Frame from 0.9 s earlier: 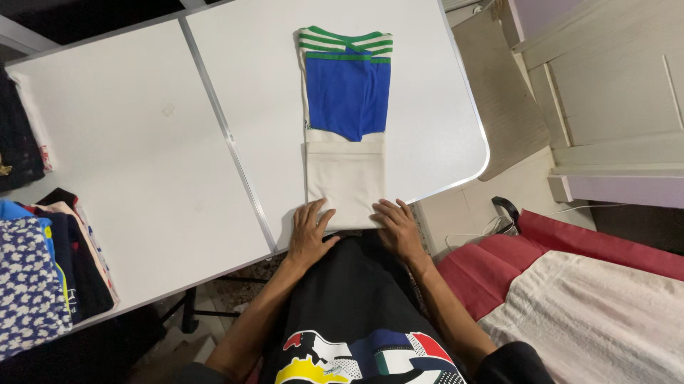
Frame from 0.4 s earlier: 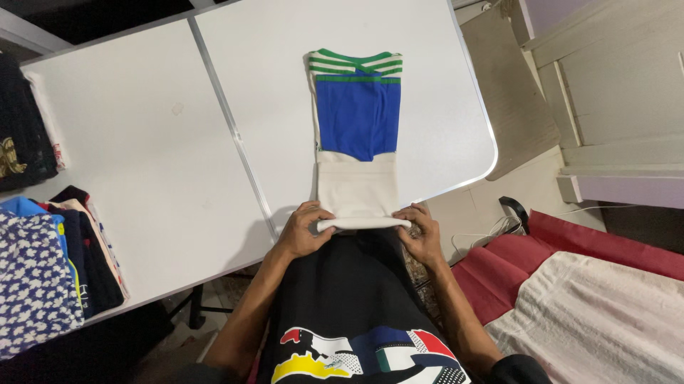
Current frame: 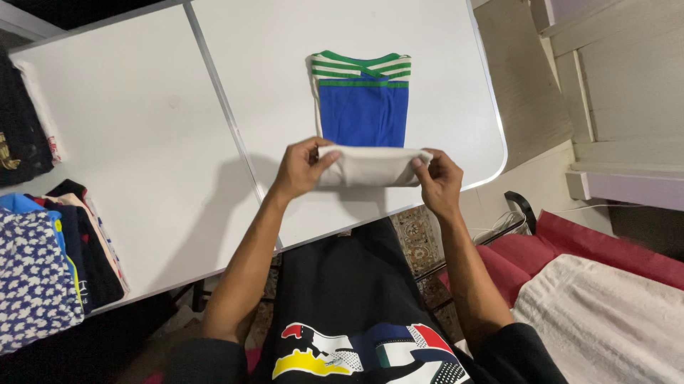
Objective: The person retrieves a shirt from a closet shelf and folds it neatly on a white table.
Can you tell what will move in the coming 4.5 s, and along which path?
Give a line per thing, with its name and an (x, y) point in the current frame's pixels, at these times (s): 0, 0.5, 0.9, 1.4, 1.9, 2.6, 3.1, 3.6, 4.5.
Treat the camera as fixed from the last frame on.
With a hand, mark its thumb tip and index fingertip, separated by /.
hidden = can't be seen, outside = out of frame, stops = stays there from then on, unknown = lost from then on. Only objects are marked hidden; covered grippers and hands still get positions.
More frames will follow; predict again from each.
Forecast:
cream shirt with green collar and blue sleeves: (362, 126) (363, 106) (368, 98) (368, 98) (357, 115) (320, 163) (324, 167) (338, 192) (244, 223)
left hand: (336, 155)/(335, 151) (336, 61)/(330, 64) (365, 96)/(360, 69) (334, 125)/(311, 115) (339, 139)/(326, 137) (276, 163)/(292, 151) (294, 173)/(296, 154) (300, 202)/(307, 187) (241, 255)/(193, 242)
right hand: (416, 159)/(417, 154) (401, 60)/(399, 67) (371, 98)/(379, 67) (372, 120)/(380, 85) (356, 156)/(346, 125) (354, 169)/(347, 162) (395, 167)/(381, 156) (368, 189)/(351, 144) (289, 226)/(251, 194)

